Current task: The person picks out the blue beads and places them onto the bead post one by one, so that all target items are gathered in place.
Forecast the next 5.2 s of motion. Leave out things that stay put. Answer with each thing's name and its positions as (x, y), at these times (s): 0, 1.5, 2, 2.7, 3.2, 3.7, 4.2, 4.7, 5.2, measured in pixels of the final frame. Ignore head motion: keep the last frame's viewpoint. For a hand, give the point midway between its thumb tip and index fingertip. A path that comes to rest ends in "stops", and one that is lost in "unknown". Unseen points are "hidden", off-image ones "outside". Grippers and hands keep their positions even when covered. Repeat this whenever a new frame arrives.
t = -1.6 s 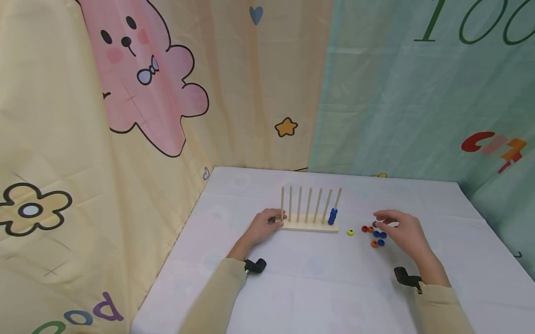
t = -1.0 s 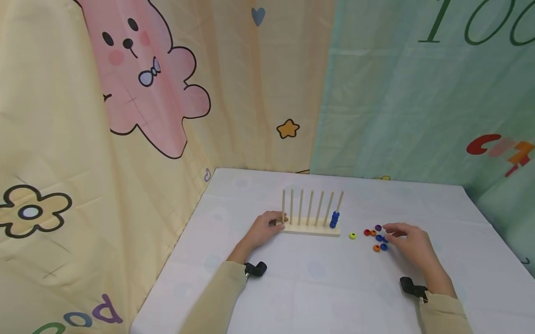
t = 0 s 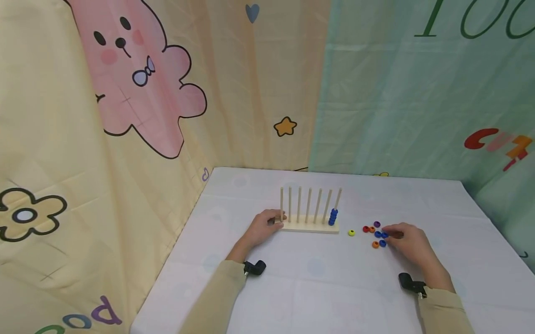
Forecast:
blue bead: (385, 236) (385, 223) (377, 214) (368, 202) (361, 195) (352, 187) (343, 187) (339, 190) (340, 194)
right hand: (385, 237) (384, 226) (375, 218) (367, 206) (360, 198) (350, 191) (341, 189) (338, 193) (339, 197)

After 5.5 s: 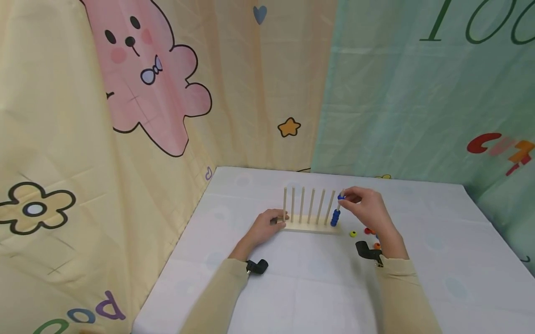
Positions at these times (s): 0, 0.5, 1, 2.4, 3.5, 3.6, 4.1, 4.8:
blue bead: (341, 197) (340, 200) (340, 203) (338, 210) stops
right hand: (340, 200) (339, 203) (340, 205) (337, 211) (358, 214) (360, 215) (373, 223) (378, 234)

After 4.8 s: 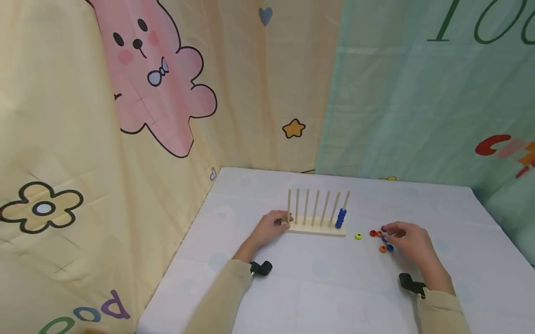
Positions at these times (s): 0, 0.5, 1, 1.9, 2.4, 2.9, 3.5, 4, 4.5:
blue bead: (385, 239) (385, 239) (385, 239) (386, 232) (386, 228) (383, 224) (379, 221) (376, 215) (372, 209)
right hand: (384, 236) (384, 239) (384, 239) (384, 236) (385, 229) (380, 225) (376, 223) (373, 217) (368, 211)

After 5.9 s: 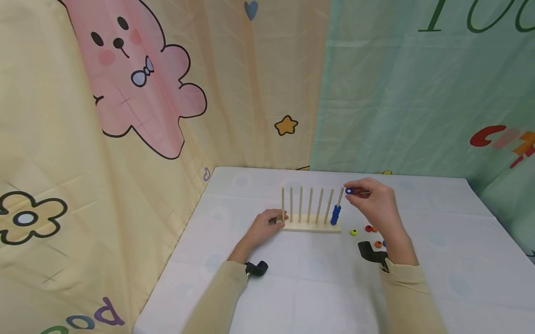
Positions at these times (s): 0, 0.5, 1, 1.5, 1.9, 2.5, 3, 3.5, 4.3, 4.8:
blue bead: (349, 191) (344, 189) (342, 188) (343, 188) (341, 191) (340, 195) (339, 198) (338, 200) stops
right hand: (345, 192) (340, 191) (338, 189) (338, 189) (338, 193) (337, 196) (336, 198) (336, 202) (335, 205) (345, 205)

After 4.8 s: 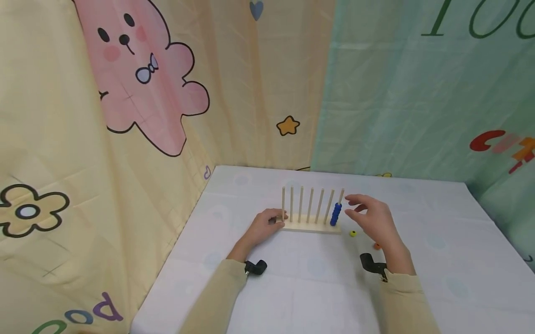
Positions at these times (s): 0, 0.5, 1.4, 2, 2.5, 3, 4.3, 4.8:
blue bead: hidden (385, 245) (385, 245) (385, 245) (386, 244) (387, 243) (393, 233) (392, 225)
right hand: (346, 206) (367, 218) (385, 246) (385, 247) (386, 248) (386, 247) (390, 238) (389, 229)

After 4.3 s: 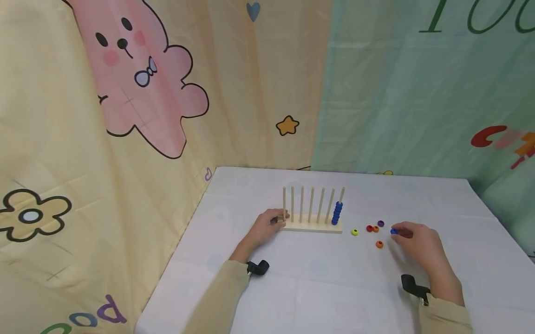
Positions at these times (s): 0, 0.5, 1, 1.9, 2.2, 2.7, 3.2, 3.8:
blue bead: (394, 231) (393, 223) (386, 220) (371, 204) (369, 200) (363, 193) (357, 189) (349, 187)
right hand: (392, 236) (390, 227) (383, 223) (369, 208) (366, 202) (361, 196) (353, 191) (346, 189)

